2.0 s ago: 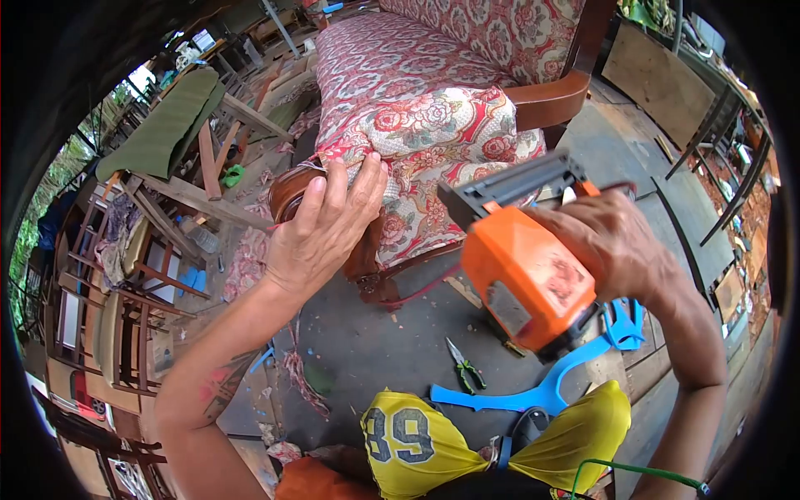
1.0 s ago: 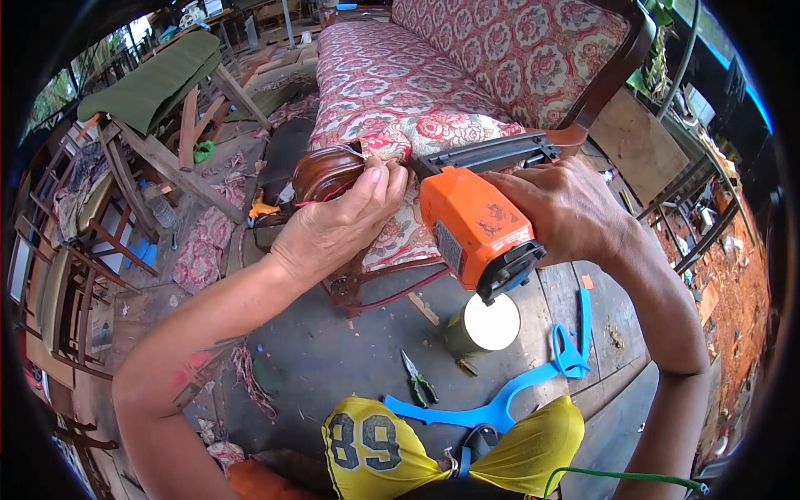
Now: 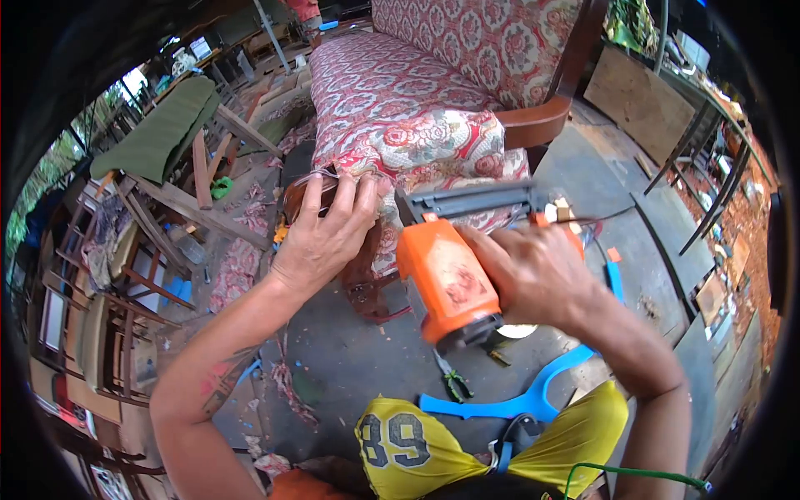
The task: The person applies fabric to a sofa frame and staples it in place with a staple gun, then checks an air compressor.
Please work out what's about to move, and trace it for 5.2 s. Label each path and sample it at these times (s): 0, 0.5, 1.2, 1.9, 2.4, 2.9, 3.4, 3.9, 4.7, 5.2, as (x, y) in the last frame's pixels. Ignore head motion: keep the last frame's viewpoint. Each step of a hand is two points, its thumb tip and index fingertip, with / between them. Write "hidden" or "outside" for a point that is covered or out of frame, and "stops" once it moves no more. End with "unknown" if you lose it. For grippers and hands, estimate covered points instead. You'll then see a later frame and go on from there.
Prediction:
orange pneumatic staple gun: (452, 260) (470, 270) (429, 251) (417, 252) (427, 246) (434, 242) (468, 287) (507, 289) (514, 299) (513, 306)
red air hose: (394, 315) (544, 292) (441, 386) (433, 382) (432, 380) (443, 382) (431, 385) (466, 384) (463, 352) (460, 353)
small floral fabric piece: (425, 144) (444, 148) (442, 149) (444, 146) (447, 145) (445, 142) (448, 148) (443, 148) (451, 151) (451, 149)
left hand: (358, 221)/(377, 187) (380, 183)/(384, 157) (385, 134)/(387, 133) (385, 135)/(383, 134) (385, 136)/(384, 133) (379, 133)/(378, 124) (381, 130)/(374, 127) (400, 179)/(362, 144) (417, 183)/(375, 133) (424, 178)/(374, 132)
right hand: (478, 283)/(464, 228) (450, 300)/(455, 285) (398, 273)/(401, 273) (384, 269)/(385, 283) (394, 263)/(393, 270) (400, 259)/(404, 254) (441, 315)/(441, 319) (483, 315)/(483, 317) (485, 337)/(489, 319) (485, 342)/(486, 328)

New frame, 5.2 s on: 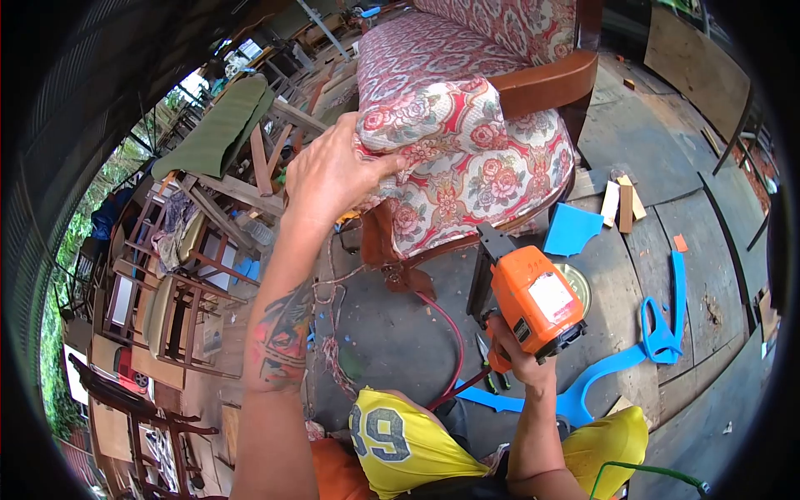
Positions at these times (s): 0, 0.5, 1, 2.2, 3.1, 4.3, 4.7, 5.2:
orange pneumatic staple gun: (525, 297) (530, 295) (527, 293) (539, 198) (652, 192) (663, 79) (633, 112) (589, 94)
red air hose: (459, 344) (444, 340) (450, 342) (412, 383) (556, 333) (595, 272) (594, 253) (589, 226)
small floral fabric piece: (425, 125) (407, 130) (419, 127) (402, 132) (452, 110) (402, 118) (409, 128) (408, 127)
left hand: (404, 158)/(357, 119) (342, 144)/(354, 133) (367, 152)/(355, 150) (454, 124)/(451, 116) (443, 104)/(453, 80) (489, 120)/(473, 97) (452, 117)/(471, 132) (478, 116)/(468, 117)
right hand: (486, 336)/(493, 319) (494, 325)/(502, 315) (489, 324)/(497, 317) (503, 239)/(513, 231) (643, 212)/(642, 215) (669, 142)/(661, 126) (664, 177)/(637, 147) (628, 146)/(608, 124)

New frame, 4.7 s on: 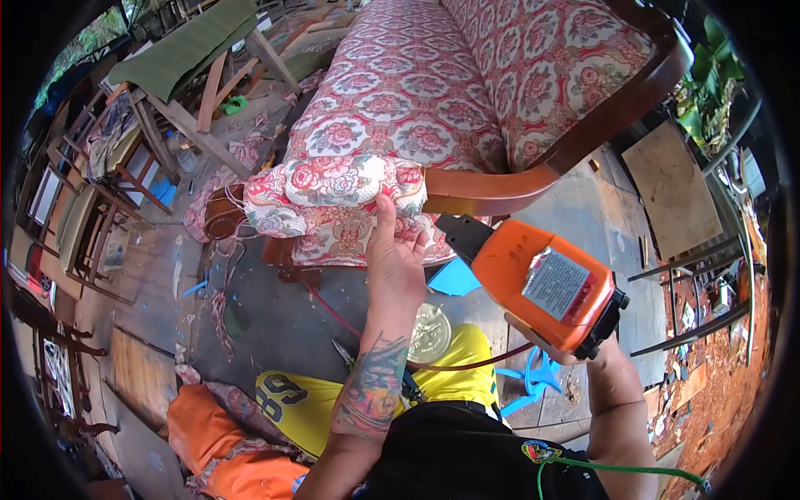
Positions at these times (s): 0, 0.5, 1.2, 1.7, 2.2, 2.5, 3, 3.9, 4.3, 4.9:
orange pneumatic staple gun: (538, 278) (510, 241) (439, 250) (432, 257) (435, 261) (427, 259) (424, 259) (647, 291) (629, 301) (607, 320)
red air hose: (431, 367) (436, 350) (329, 292) (325, 289) (329, 287) (323, 308) (327, 316) (433, 340) (464, 327) (484, 318)
left hand: (375, 204)/(392, 205) (401, 204)/(394, 197) (409, 210)/(399, 206) (411, 210)/(399, 200) (405, 210)/(394, 205) (410, 212)/(403, 209) (404, 206)/(403, 204) (486, 279)/(501, 289) (552, 360)/(549, 346) (508, 325)/(535, 329)
right hand: (525, 339)/(517, 309) (510, 304)/(505, 279) (465, 301)/(439, 227) (459, 310)/(432, 226) (462, 315)/(443, 235) (441, 300)/(452, 249) (447, 293)/(446, 245) (659, 296)/(644, 253) (644, 314)/(633, 282) (628, 335)/(603, 300)

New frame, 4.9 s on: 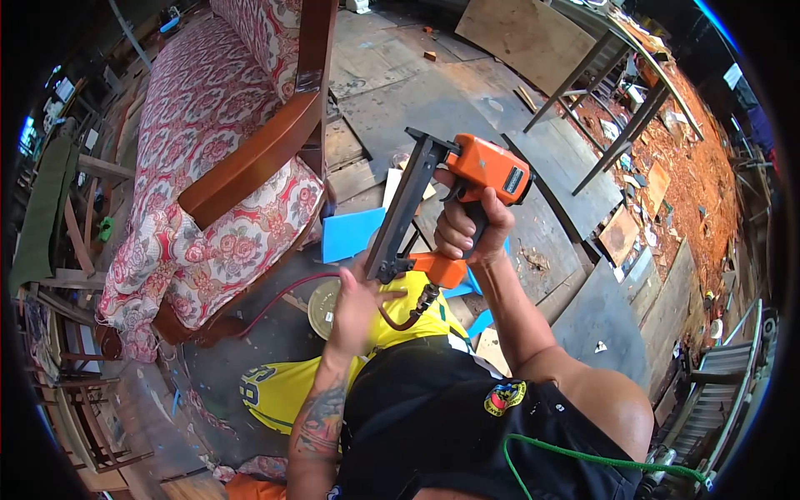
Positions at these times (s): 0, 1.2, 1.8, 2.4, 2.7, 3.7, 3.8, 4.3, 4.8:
orange pneumatic staple gun: (456, 187) (464, 218) (456, 225) (457, 217) (457, 224) (490, 213) (489, 212) (484, 215) (478, 214)
red air hose: (306, 279) (332, 274) (332, 273) (325, 275) (337, 269) (381, 245) (381, 242) (376, 241) (371, 245)
left hand: (337, 268)/(387, 249) (452, 248)/(437, 253) (436, 256)/(430, 241) (449, 287)/(434, 248) (463, 284)/(447, 240) (509, 252)/(494, 210) (514, 246)/(494, 211) (505, 257)/(483, 228) (474, 234)/(468, 217)
right hand: (498, 186)/(437, 170) (499, 216)/(458, 207) (489, 219)/(467, 228) (496, 206)/(462, 205) (491, 207)/(439, 205) (509, 220)/(463, 202) (507, 220)/(460, 204) (503, 220)/(454, 204) (502, 221)/(455, 211)

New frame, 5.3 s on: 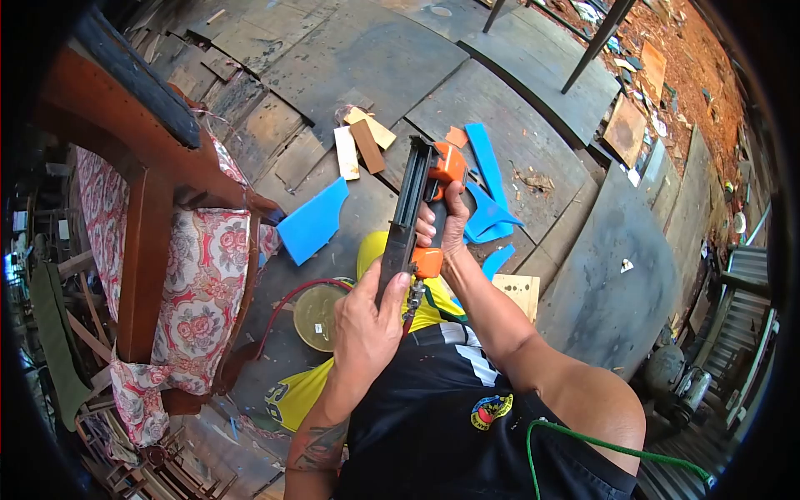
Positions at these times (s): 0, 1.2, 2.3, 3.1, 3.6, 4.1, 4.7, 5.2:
orange pneumatic staple gun: (419, 206) (353, 205) (354, 207) (500, 173) (499, 172) (500, 157) (488, 167) (452, 165)
red air hose: (300, 287) (381, 334) (370, 330) (316, 269) (319, 288) (331, 284) (287, 294) (279, 315)
left hand: (404, 278)/(395, 259) (311, 165)/(327, 157) (286, 166)/(303, 155) (408, 269)/(403, 264) (425, 267)/(415, 251) (464, 228)/(453, 230) (455, 241)/(443, 230) (417, 251)/(408, 233)
right hand: (466, 182)/(417, 182) (357, 247)/(398, 185) (397, 191)/(368, 205) (511, 149)/(499, 163) (519, 152)/(502, 152) (528, 145)/(507, 134) (509, 143)/(490, 145) (468, 141)/(451, 125)

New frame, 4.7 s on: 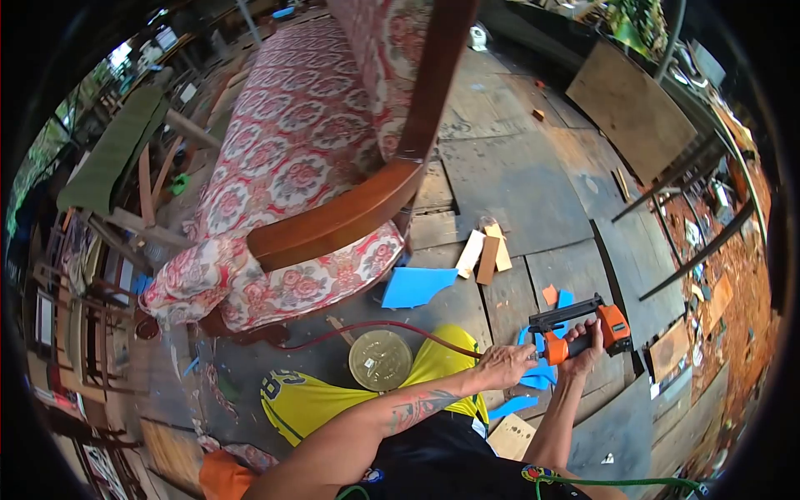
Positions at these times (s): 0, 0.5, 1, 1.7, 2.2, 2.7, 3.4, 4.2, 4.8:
orange pneumatic staple gun: (581, 327) (568, 315) (538, 307) (509, 310) (494, 332) (514, 335) (494, 330) (461, 339) (424, 345)
red air hose: (388, 322) (369, 331) (320, 351) (385, 355) (329, 348) (317, 342) (311, 375) (333, 365) (308, 375)
left hand: (535, 363)/(530, 352) (513, 355)/(513, 340) (459, 355)/(458, 328) (221, 225)/(202, 199) (447, 364)/(440, 349) (452, 377)/(437, 361) (365, 342)/(372, 332) (404, 377)/(391, 369) (407, 357)/(418, 350)
right hand: (602, 319)/(590, 314) (589, 305)/(583, 290) (554, 284)/(548, 287) (535, 285)/(528, 281) (529, 317)/(512, 314) (549, 330)/(535, 320) (511, 307)/(505, 315) (474, 327)/(467, 333) (420, 377)/(421, 360)

